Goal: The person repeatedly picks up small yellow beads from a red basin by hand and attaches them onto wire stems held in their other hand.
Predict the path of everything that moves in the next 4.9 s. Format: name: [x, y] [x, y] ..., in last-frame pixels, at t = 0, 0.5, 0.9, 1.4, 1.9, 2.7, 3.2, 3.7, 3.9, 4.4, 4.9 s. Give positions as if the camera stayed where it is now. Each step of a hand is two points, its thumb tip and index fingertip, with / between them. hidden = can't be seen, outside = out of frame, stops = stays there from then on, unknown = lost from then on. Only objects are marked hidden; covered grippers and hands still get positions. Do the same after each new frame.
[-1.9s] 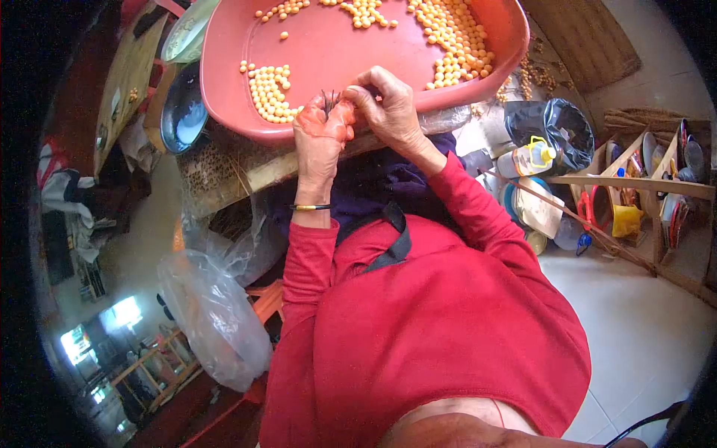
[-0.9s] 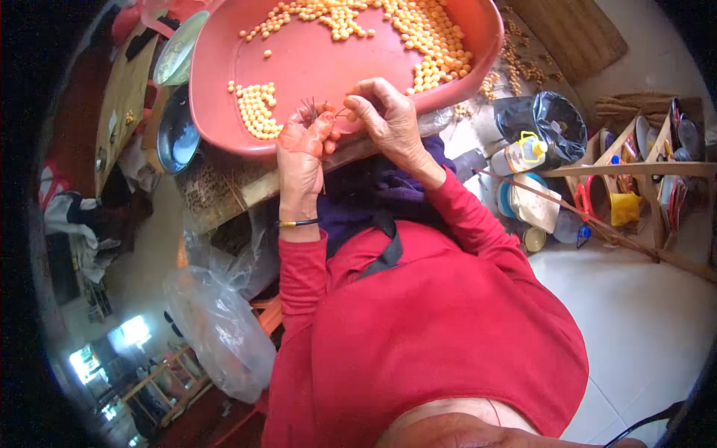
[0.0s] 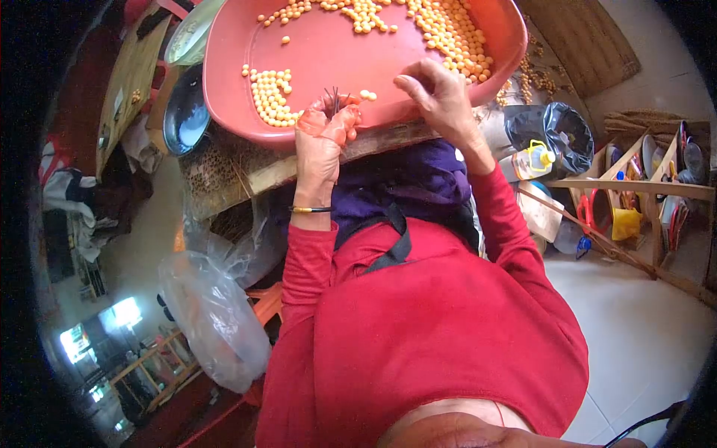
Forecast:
left hand: [355, 110]/[351, 101] [357, 109]/[343, 93] [360, 112]/[346, 92] [360, 113]/[346, 91] [360, 114]/[347, 92] [357, 111]/[343, 92] [340, 105]/[340, 98] [344, 102]/[347, 98] [350, 103]/[352, 98] stops
right hand: [402, 87]/[404, 85] [367, 91]/[367, 88] [371, 88]/[371, 86] [368, 98]/[367, 94] [373, 86]/[374, 84] [367, 101]/[368, 99] [378, 91]/[384, 88] [425, 40]/[429, 35] [426, 42]/[430, 37] [371, 92]/[369, 93] [369, 93]/[369, 95]

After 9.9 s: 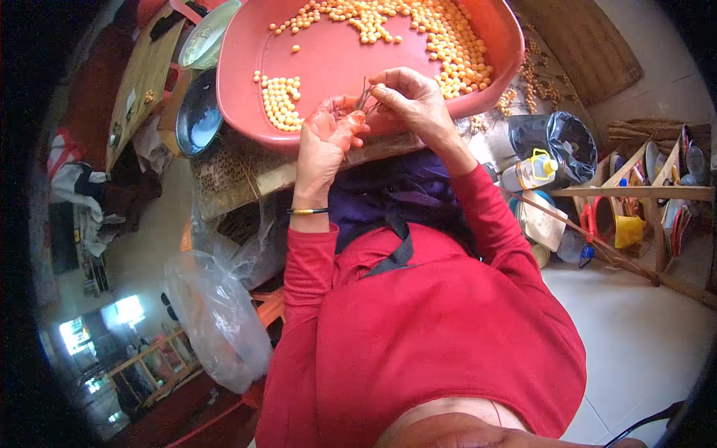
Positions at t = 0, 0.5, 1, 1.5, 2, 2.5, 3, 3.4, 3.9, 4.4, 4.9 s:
small yellow bead: hidden hidden hidden hidden [402, 75] [389, 95] [386, 97] [385, 99] [383, 101] stops
left hand: [359, 114]/[354, 101] [355, 106]/[350, 98] [354, 103]/[349, 98] [372, 108]/[364, 103] [376, 111]/[372, 109] [377, 112]/[371, 108] [374, 112]/[368, 107] stops
right hand: [377, 91]/[372, 83] [380, 96]/[377, 85] [390, 98]/[384, 85] [414, 47]/[420, 40] [405, 78]/[407, 81] [396, 94]/[396, 95] [391, 98]/[391, 97] [391, 101]/[394, 103] [390, 102]/[392, 103] [383, 108]/[387, 109] [383, 98]/[383, 101]

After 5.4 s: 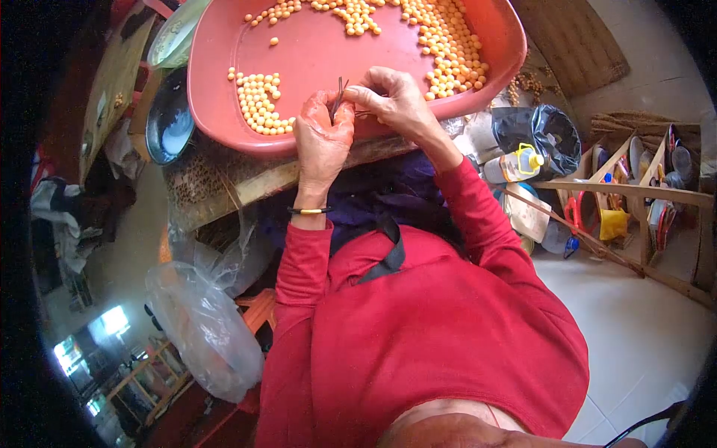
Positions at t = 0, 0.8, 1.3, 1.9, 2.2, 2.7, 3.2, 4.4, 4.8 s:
bunch of brown wire stems: [337, 103] [345, 106] [350, 106] [354, 110] [355, 113] [352, 113] stops
small yellow bead: hidden hidden hidden hidden [370, 58] [357, 78] [351, 78] hidden hidden
right hand: [351, 97]/[363, 103] [370, 76]/[370, 73] [387, 49]/[385, 45] [376, 30]/[386, 32] [375, 64]/[382, 72] [367, 83]/[371, 87] [385, 77]/[398, 71] [362, 97]/[365, 98] [360, 95]/[361, 95]

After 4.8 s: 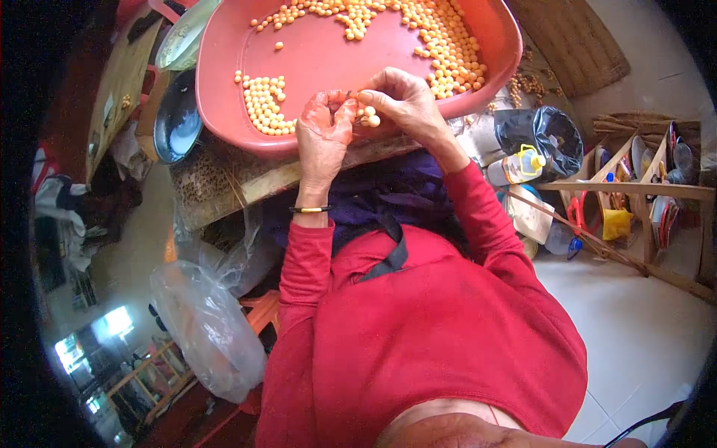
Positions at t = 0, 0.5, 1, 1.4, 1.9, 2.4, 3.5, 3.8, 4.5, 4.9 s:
bunch of brown wire stems: [354, 115] [346, 114] [349, 117] [351, 118] [352, 119] [352, 119] [350, 126] [346, 117] [331, 86] [337, 71]
left hand: [355, 107]/[350, 99] [343, 105]/[340, 97] [350, 105]/[346, 97] [351, 108]/[346, 99] [351, 108]/[347, 101] [349, 109]/[346, 102] [350, 111]/[341, 109] [345, 105]/[338, 100] [319, 70]/[317, 60] [324, 87]/[318, 73]
right hand: [364, 99]/[366, 99] [368, 93]/[372, 94] [381, 101]/[384, 98] [378, 91]/[379, 89] [366, 97]/[366, 93] [362, 101]/[362, 99] [360, 104]/[362, 105] [358, 95]/[360, 96] [350, 127]/[351, 122] [351, 117]/[352, 113]

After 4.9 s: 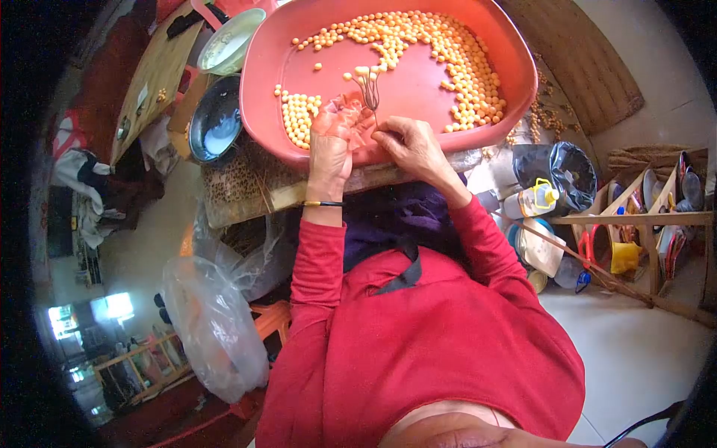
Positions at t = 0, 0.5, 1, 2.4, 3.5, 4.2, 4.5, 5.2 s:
bunch of brown wire stems: [369, 95] [366, 101] [359, 103] [357, 118] stops
small yellow bead: hidden hidden hidden [400, 104] [385, 120] [383, 120] [381, 123] [383, 118]
left hand: [355, 109]/[351, 95] [359, 107]/[363, 92] [360, 111]/[360, 90] [371, 127]/[372, 123] [372, 130]/[368, 109] [372, 129]/[372, 119] [371, 130]/[374, 120] [372, 126]/[369, 106]
right hand: [379, 140]/[379, 137] [379, 144]/[377, 140] [377, 144]/[378, 142] [407, 109]/[403, 108] [391, 124]/[392, 124] stops

